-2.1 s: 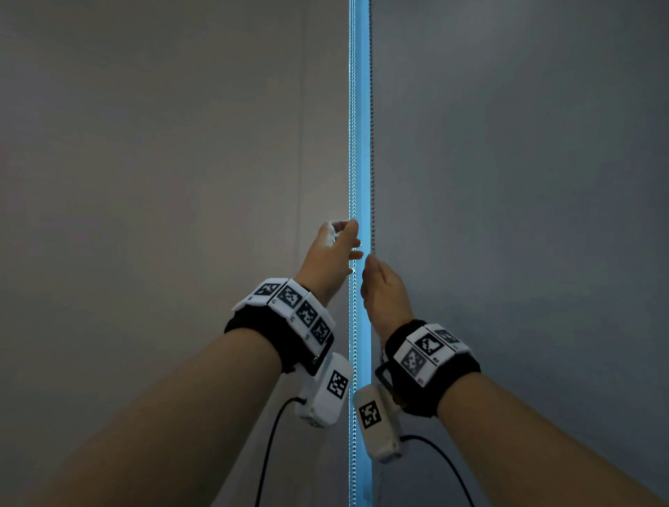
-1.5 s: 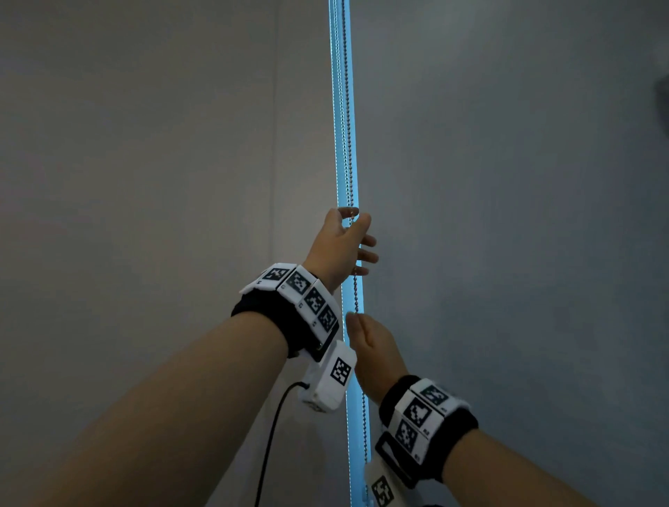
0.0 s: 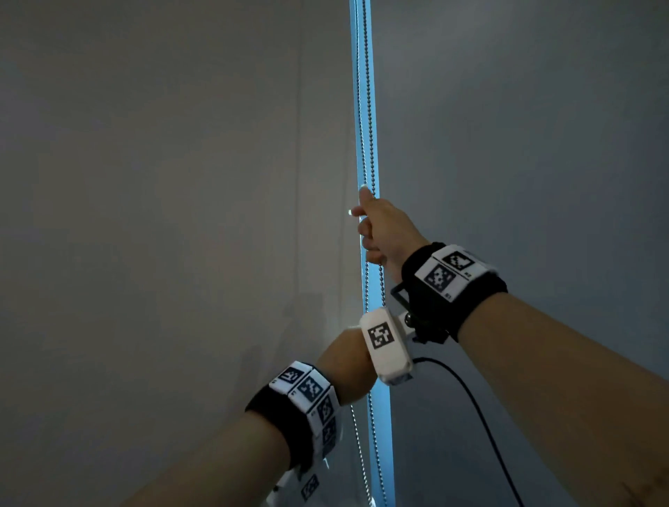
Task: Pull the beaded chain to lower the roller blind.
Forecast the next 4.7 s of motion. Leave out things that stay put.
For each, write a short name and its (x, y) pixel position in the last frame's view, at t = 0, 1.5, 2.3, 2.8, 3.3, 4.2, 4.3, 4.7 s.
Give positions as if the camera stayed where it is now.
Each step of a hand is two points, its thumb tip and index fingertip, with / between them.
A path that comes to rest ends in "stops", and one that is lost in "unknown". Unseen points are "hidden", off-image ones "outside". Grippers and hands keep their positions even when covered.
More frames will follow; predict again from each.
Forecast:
metal beaded chain: (373, 256) (379, 266) (365, 270) (379, 253) (389, 259) (370, 258) (370, 257) (376, 244)
grey roller blind: (180, 246) (185, 178) (182, 129) (180, 107) (174, 70) (191, 22) (196, 20) (191, 2)
left hand: (375, 368)/(376, 369) (380, 289)/(384, 315) (357, 190)/(376, 205) (383, 212)/(379, 245) (399, 325)/(399, 348) (369, 170)/(375, 203) (368, 176)/(364, 207) (379, 225)/(397, 252)
right hand: (360, 186)/(355, 214) (390, 219)/(373, 235) (356, 300)/(361, 334) (400, 280)/(372, 313) (380, 187)/(372, 217) (370, 326)/(373, 352) (372, 303)/(372, 344) (409, 203)/(378, 229)

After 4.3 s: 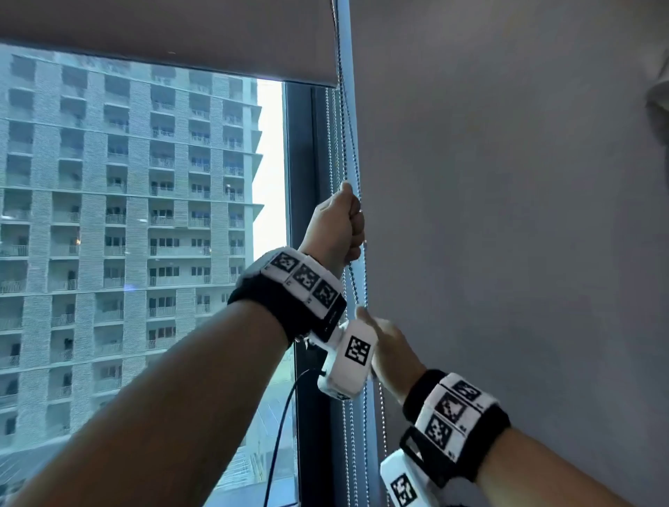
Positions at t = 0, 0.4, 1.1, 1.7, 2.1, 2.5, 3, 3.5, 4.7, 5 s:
metal beaded chain: (351, 261) (356, 249) (359, 250) (344, 250) (354, 255) (354, 251) (351, 255) (347, 258) (359, 260) (358, 272)
grey roller blind: (178, 33) (171, 16) hidden hidden hidden hidden hidden hidden hidden hidden
left hand: (348, 183)/(343, 214) (359, 230)/(376, 256) (352, 269)/(363, 271) (343, 202)/(349, 226) (360, 258)/(363, 283) (362, 306)/(367, 309) (357, 168)/(372, 187) (348, 231)/(344, 262) (362, 297)/(373, 292) (365, 186)/(379, 201)
right hand: (354, 305)/(354, 345) (387, 209)/(359, 233) (357, 241)/(353, 272) (370, 298)/(341, 331) (361, 194)/(350, 201) (349, 219)/(348, 247) (345, 254)/(351, 284) (352, 337)/(345, 376) (351, 269)/(337, 290) (344, 281)/(346, 311)

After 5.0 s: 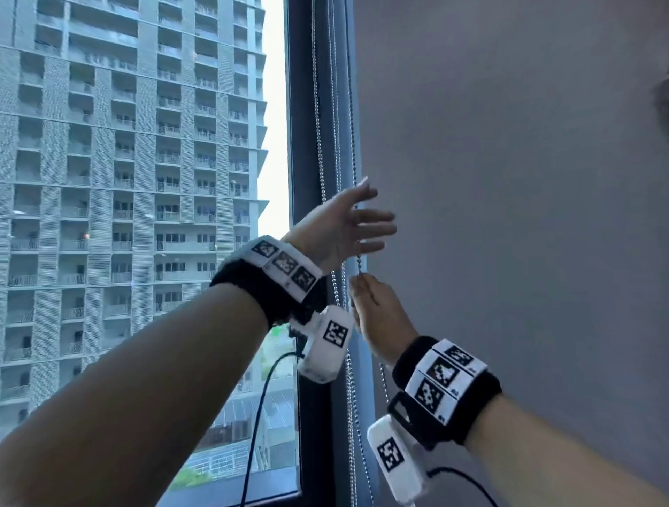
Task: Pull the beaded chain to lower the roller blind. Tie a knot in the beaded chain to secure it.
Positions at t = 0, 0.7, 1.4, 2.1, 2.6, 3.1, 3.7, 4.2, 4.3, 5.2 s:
metal beaded chain: (360, 267) (349, 259) (308, 263) (326, 296) (340, 316) (341, 340) (374, 385) (382, 382) (386, 381) (386, 369)
left hand: (366, 182)/(381, 197) (354, 233)/(345, 263) (305, 259)/(316, 276) (318, 319)/(329, 339) (344, 368)/(342, 389) (346, 383)/(350, 399) (327, 493)/(335, 497) (368, 417)/(382, 420) (378, 410)/(390, 413) (397, 387)/(390, 389)
right hand: (346, 275)/(348, 304) (338, 359)/(344, 385) (325, 349)/(320, 372) (338, 308)/(325, 308) (331, 327)/(327, 353) (334, 342)/(328, 367) (373, 397)/(370, 397) (388, 408)/(375, 403) (397, 410)/(377, 399) (405, 388)/(422, 372)

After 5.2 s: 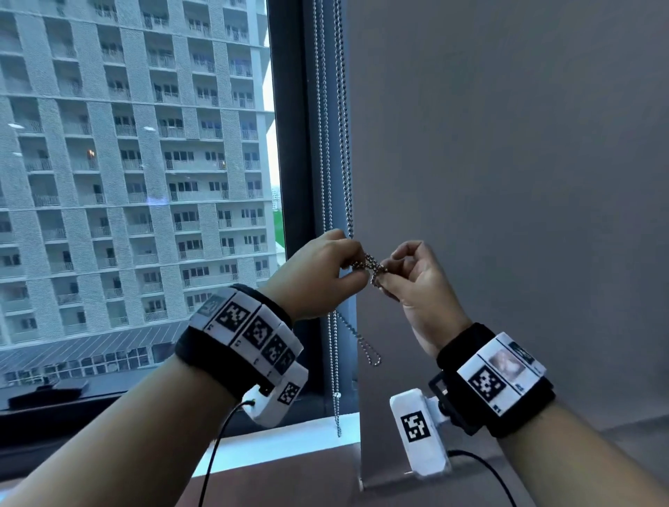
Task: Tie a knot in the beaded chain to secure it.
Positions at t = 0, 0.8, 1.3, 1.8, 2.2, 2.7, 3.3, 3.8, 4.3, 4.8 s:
metal beaded chain: (358, 256) (338, 261) (339, 262) (333, 267) (338, 254) (337, 267) (347, 250) (347, 240) (345, 245) (356, 241)
left hand: (368, 272)/(360, 273) (334, 282)/(331, 281) (342, 278)/(339, 277) (330, 280)/(330, 278) (335, 267)/(346, 261) (336, 273)/(339, 277) (338, 267)/(338, 265) (330, 260)/(346, 254) (341, 261)/(357, 260) (358, 257)/(367, 250)
right hand: (377, 275)/(394, 258) (355, 292)/(351, 288) (370, 283)/(366, 284) (364, 282)/(369, 273) (377, 263)/(383, 254) (367, 287)/(371, 283) (364, 276)/(351, 285) (350, 267)/(357, 222) (347, 258)/(340, 215) (356, 246)/(360, 242)

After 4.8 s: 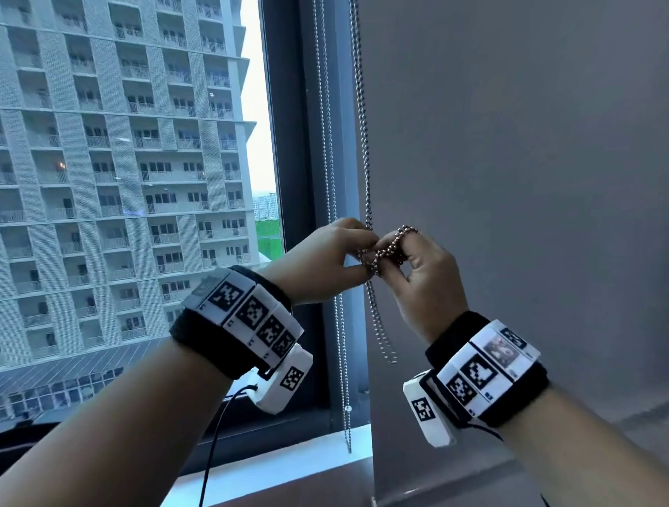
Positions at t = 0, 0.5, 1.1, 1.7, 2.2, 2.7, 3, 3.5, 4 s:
metal beaded chain: (371, 251) (371, 248) (374, 264) (360, 280) (368, 265) (371, 262) (372, 267) (368, 286) (364, 290)
left hand: (373, 267)/(381, 260) (369, 243)/(374, 242) (405, 282)/(386, 267) (370, 303)/(368, 294) (371, 273)/(369, 272) (375, 273)/(366, 268) (372, 277)/(367, 272) (373, 308)/(365, 283) (361, 285)/(349, 302)
right hand: (372, 256)/(375, 252) (381, 261)/(374, 250) (376, 282)/(377, 291) (367, 302)/(364, 309) (380, 274)/(375, 279) (384, 268)/(381, 268) (395, 265)/(385, 274) (389, 289)/(384, 305) (387, 288)/(383, 301)

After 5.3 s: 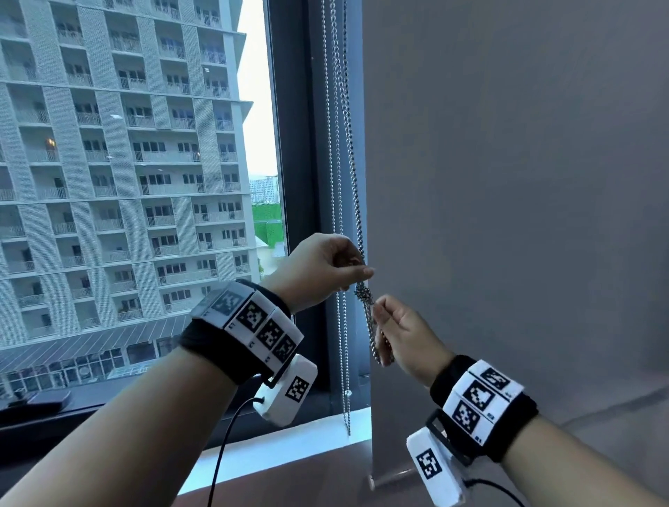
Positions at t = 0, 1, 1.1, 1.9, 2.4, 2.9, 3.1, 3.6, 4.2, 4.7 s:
metal beaded chain: (362, 272) (361, 271) (364, 273) (368, 272) (356, 267) (357, 278) (358, 272) (390, 264) (381, 254) (377, 260)
left hand: (375, 270)/(359, 270) (377, 300)/(372, 293) (374, 315)/(371, 304) (374, 275)/(359, 292) (365, 277)/(351, 274) (367, 294)/(366, 306) (368, 299)/(366, 318) (345, 280)/(355, 278) (376, 260)/(379, 261) (383, 259)/(372, 270)
right hand: (372, 303)/(375, 326) (368, 307)/(361, 321) (371, 306)/(366, 322) (384, 278)/(382, 300) (367, 324)/(371, 349) (388, 311)/(388, 300) (379, 305)/(345, 279) (386, 268)/(382, 274) (391, 258)/(398, 253) (383, 269)/(401, 264)

